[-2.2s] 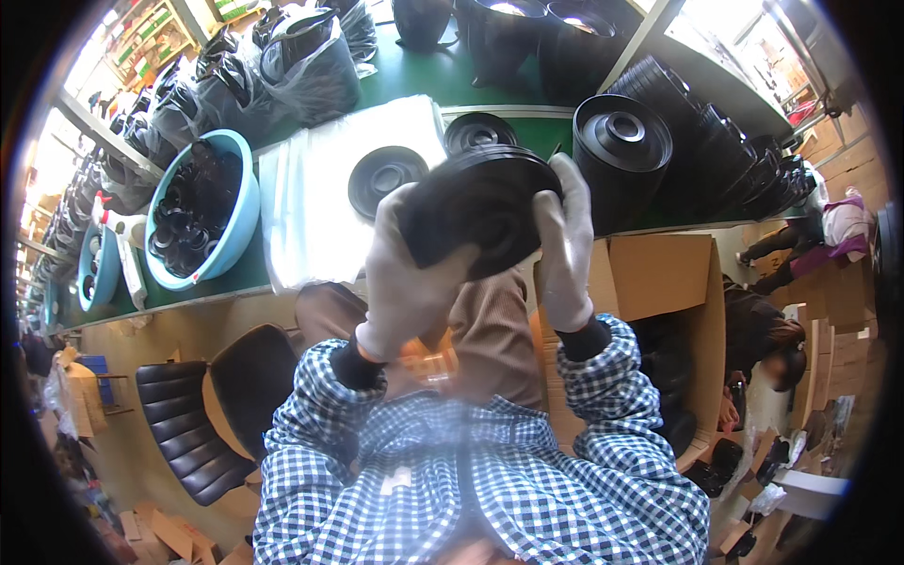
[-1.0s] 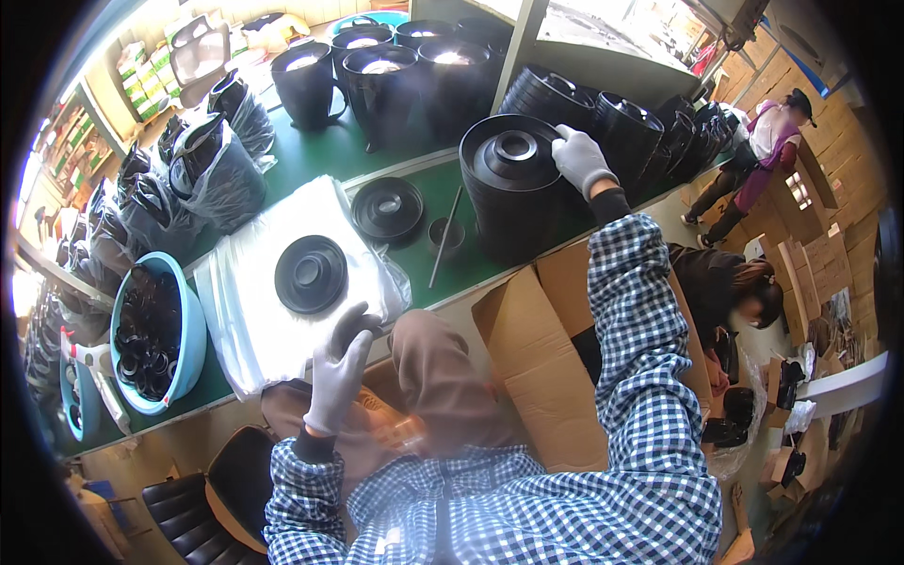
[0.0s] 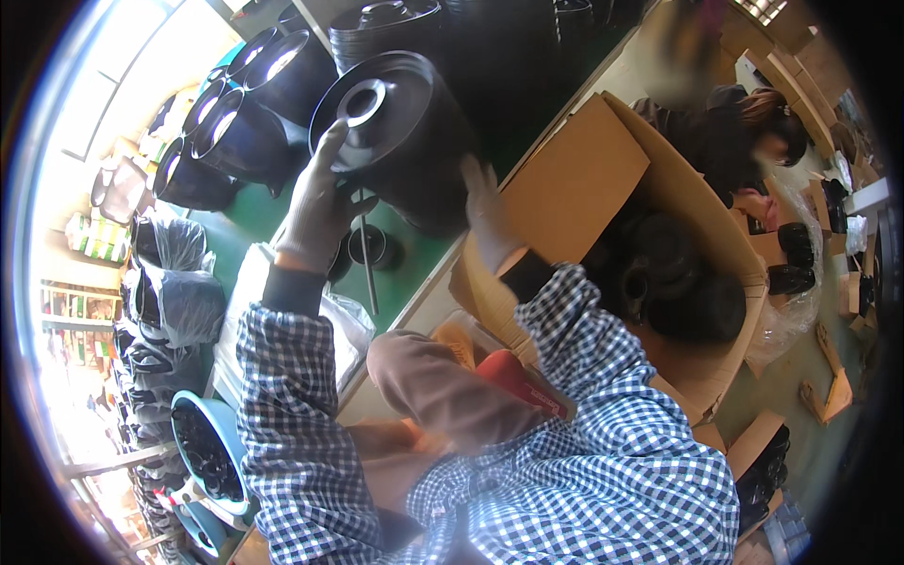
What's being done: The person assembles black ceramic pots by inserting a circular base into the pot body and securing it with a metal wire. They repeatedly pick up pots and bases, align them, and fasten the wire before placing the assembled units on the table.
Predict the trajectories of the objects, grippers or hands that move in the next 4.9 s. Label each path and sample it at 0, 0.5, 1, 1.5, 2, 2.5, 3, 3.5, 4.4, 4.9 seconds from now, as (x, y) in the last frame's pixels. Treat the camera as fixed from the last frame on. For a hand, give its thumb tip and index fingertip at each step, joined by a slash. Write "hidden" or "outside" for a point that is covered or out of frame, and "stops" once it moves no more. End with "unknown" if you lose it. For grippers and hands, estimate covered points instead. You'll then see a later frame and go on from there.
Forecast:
black round base disc: (367, 107) (407, 91) (386, 119) stops
tall stack of black base discs: (410, 153) (431, 152) (422, 166) stops
black round base disc: (282, 344) (282, 344) (282, 344) (304, 325) (304, 372) (316, 413) (340, 411) (336, 388) (386, 405) (339, 428)
small black ring: hidden hidden hidden hidden (212, 440) (311, 413) hidden hidden hidden hidden
glossy black pot body: (191, 177) (191, 177) (191, 177) (191, 177) (191, 177) (191, 177) (191, 177) (191, 177) (191, 196) (174, 284)
left hand: (345, 136)/(350, 127) (388, 92)/(394, 113) (303, 378)/(301, 359) (222, 426)/(219, 417) (208, 443)/(202, 441) (324, 432)/(319, 420) (334, 425)/(286, 391) (326, 405)/(303, 373) (184, 214)/(168, 203) (185, 322)/(167, 309)
right hand: (460, 189)/(467, 165) (494, 181)/(482, 177) (390, 285)/(382, 270) (315, 291)/(338, 274) (310, 327)/(310, 323) (332, 401)/(324, 391) (350, 420)/(341, 378) (343, 389)/(344, 348) (406, 366)/(396, 366) (362, 408)/(322, 397)

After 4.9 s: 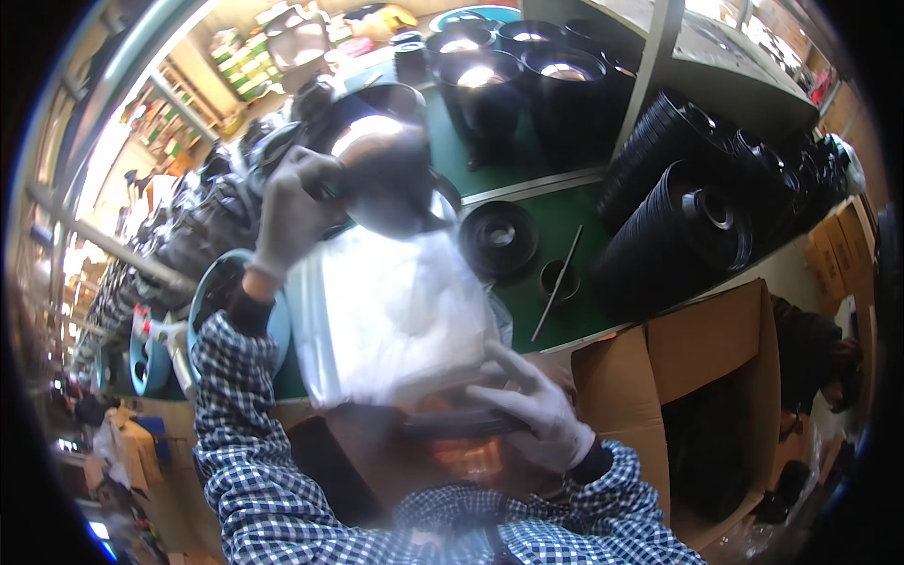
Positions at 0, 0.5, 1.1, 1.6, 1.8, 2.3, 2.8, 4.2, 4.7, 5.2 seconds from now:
black round base disc: (463, 422) (396, 536) outside outside (556, 454) (505, 407) (553, 417) (526, 471) hidden hidden
glossy black pot body: (376, 158) (414, 407) (447, 407) (400, 402) (327, 428) (341, 438) (398, 423) (393, 473) (441, 469) (438, 478)
left hand: (346, 201)/(339, 173) (399, 475)/(390, 468) (458, 415)/(457, 386) (405, 426)/(402, 399) (361, 448)/(355, 421) (215, 433)/(203, 388) (220, 400)/(215, 371) (307, 472)/(302, 428) (357, 425)/(350, 391) (365, 436)/(357, 397)
right hand: (497, 416)/(476, 386) (460, 502)/(447, 484) outside (553, 527)/(546, 494) (579, 451)/(602, 416) (540, 411)/(522, 384) (571, 441)/(538, 403) (491, 503)/(492, 437) (529, 501)/(510, 428) (558, 514)/(535, 434)

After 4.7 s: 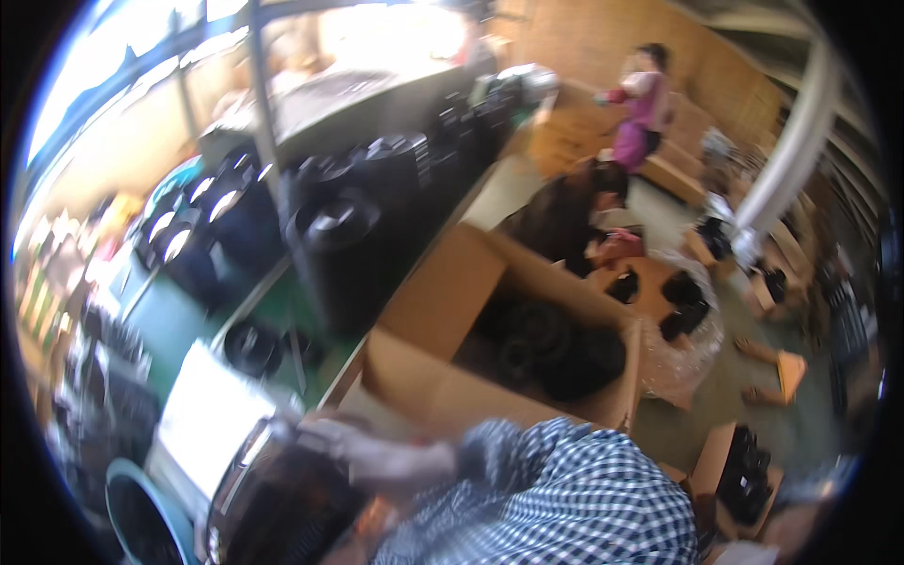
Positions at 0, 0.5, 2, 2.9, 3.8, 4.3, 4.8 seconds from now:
black round base disc: hidden hidden hidden (314, 496) (309, 523) (302, 528) (323, 529)
glossy black pot body: (285, 494) (290, 502) (339, 448) (336, 512) (341, 528) stops
metal cup wrench with rod handle: (299, 353) (299, 353) (299, 353) (290, 343) (301, 511) (290, 513) (314, 511)
left hand: (222, 501)/(206, 484) (232, 506)/(213, 486) (368, 523)/(218, 462) (341, 521)/(312, 491) (311, 546)/(254, 492) (323, 546)/(288, 499) (261, 472)/(277, 457)
right hand: (349, 472)/(302, 438) (377, 465)/(325, 433) (353, 422)/(335, 432) (299, 378)/(308, 364) (246, 437)/(262, 466) (244, 436)/(255, 474) outside/(395, 564)

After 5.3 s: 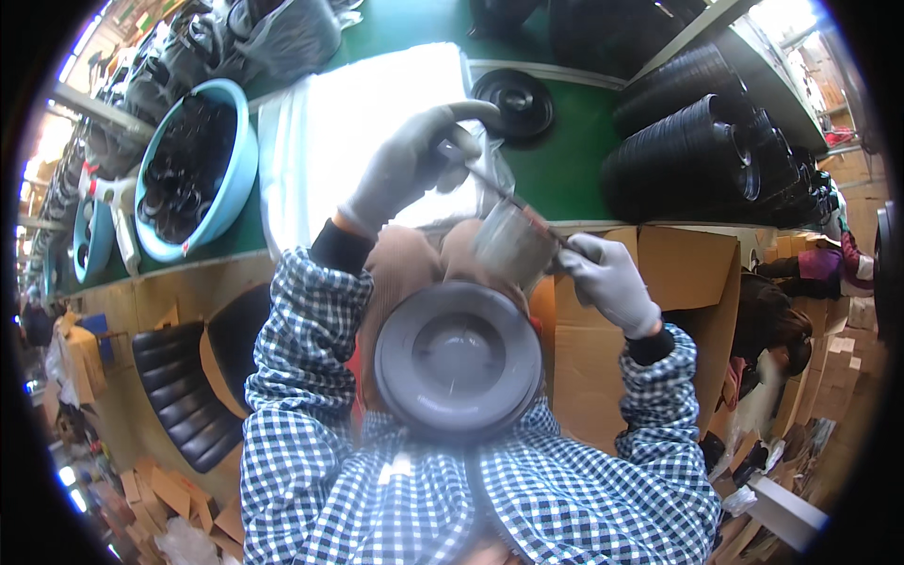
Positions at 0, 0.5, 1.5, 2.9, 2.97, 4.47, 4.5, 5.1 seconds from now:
glossy black pot body: (458, 374) (458, 374) (458, 374) (412, 64) (398, 10) outside stops
glossy black pot body: (501, 14) (501, 14) (501, 14) (501, 14) (501, 14) (389, 71) (379, 99) (303, 337)
metal cup wrench with rod handle: (516, 237) (555, 154) stops
clear plastic bag: hidden (419, 157) (437, 180) (448, 92) (428, 35) outside stops
left hand: (443, 118)/(478, 116) (454, 161)/(450, 159) (390, 223)/(390, 211) (379, 137)/(375, 136) (367, 50)/(367, 62) (321, 184)/(302, 152) (319, 202)/(306, 169) (330, 300)/(341, 307)
right hand: (558, 256)/(553, 266) (545, 178)/(558, 162) (496, 251)/(495, 206) (639, 313)/(578, 236) (641, 291)/(564, 226) (502, 107)/(502, 24) (486, 162)/(485, 67) (565, 95)/(569, 99)

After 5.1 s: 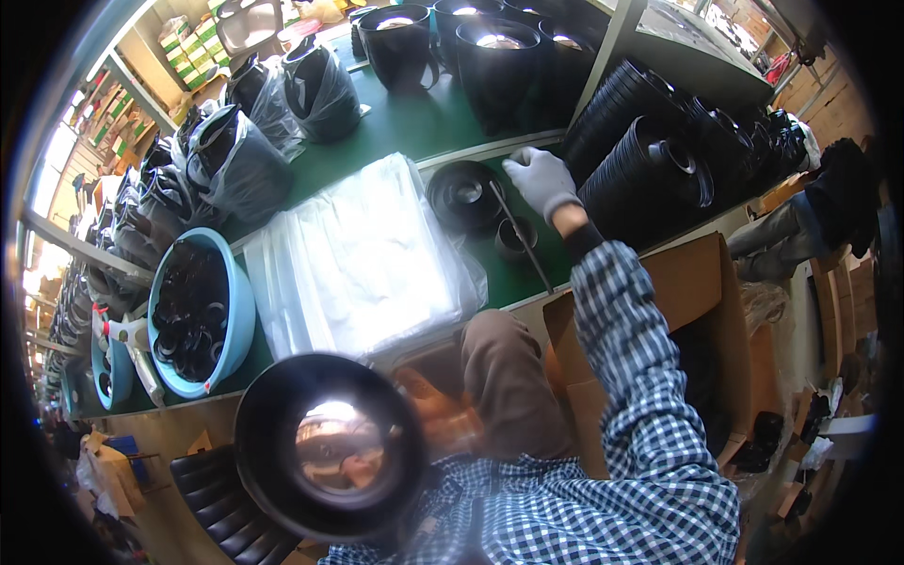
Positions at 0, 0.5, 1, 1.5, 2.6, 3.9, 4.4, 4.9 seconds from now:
black round base disc: (465, 196) (472, 154) (467, 255) (486, 334) (482, 338) (481, 332) (489, 337) (483, 352)
glossy black pot body: (331, 446) (308, 468) (292, 368) (327, 348) (364, 365) (353, 347) (376, 347) (410, 378)
left hand: (348, 410)/(360, 415) (345, 423)/(357, 423) (284, 437)/(272, 418) (123, 353)/(109, 313) (141, 370)/(151, 314) (134, 368)/(145, 325) (159, 369)/(164, 330) (269, 400)/(262, 352)
right hand: (504, 173)/(510, 174) (496, 138)/(504, 144) (538, 222)/(500, 216) (498, 350)/(494, 304) (519, 359)/(453, 339) (554, 371)/(471, 340) (528, 374)/(480, 321) (491, 356)/(472, 314)

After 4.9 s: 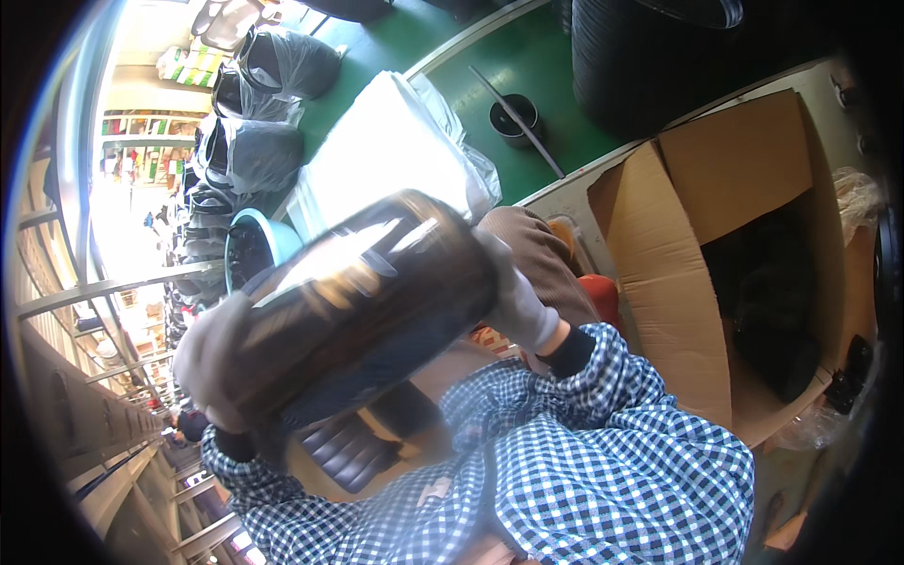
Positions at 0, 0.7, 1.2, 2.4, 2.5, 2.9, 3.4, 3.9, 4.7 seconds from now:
black round base disc: (480, 261) (479, 291) (493, 243) hidden hidden hidden (456, 335) (435, 380) (445, 367)
glossy black pot body: (360, 311) (352, 356) (370, 338) (418, 293) (446, 277) (458, 318) (457, 380) (459, 390) (459, 390)
metal cup wrench with rod handle: (516, 120) (516, 120) (516, 120) (516, 120) (516, 120) (516, 120) (519, 113) (435, 355) (447, 338)
left hand: (264, 346)/(248, 314) (304, 363)/(280, 342) (333, 366)/(298, 333) (369, 362)/(301, 280) (412, 393)/(304, 291) (399, 428)/(335, 359) (418, 361)/(431, 330) (394, 433)/(416, 379) (394, 290)/(428, 280)
right hand: (463, 272)/(449, 226) (471, 351)/(437, 275) (499, 313)/(479, 260) (514, 261)/(535, 182) (521, 249)/(539, 175) (546, 193)/(506, 171) (524, 133)/(540, 121) (443, 285)/(436, 281) (477, 374)/(468, 350)

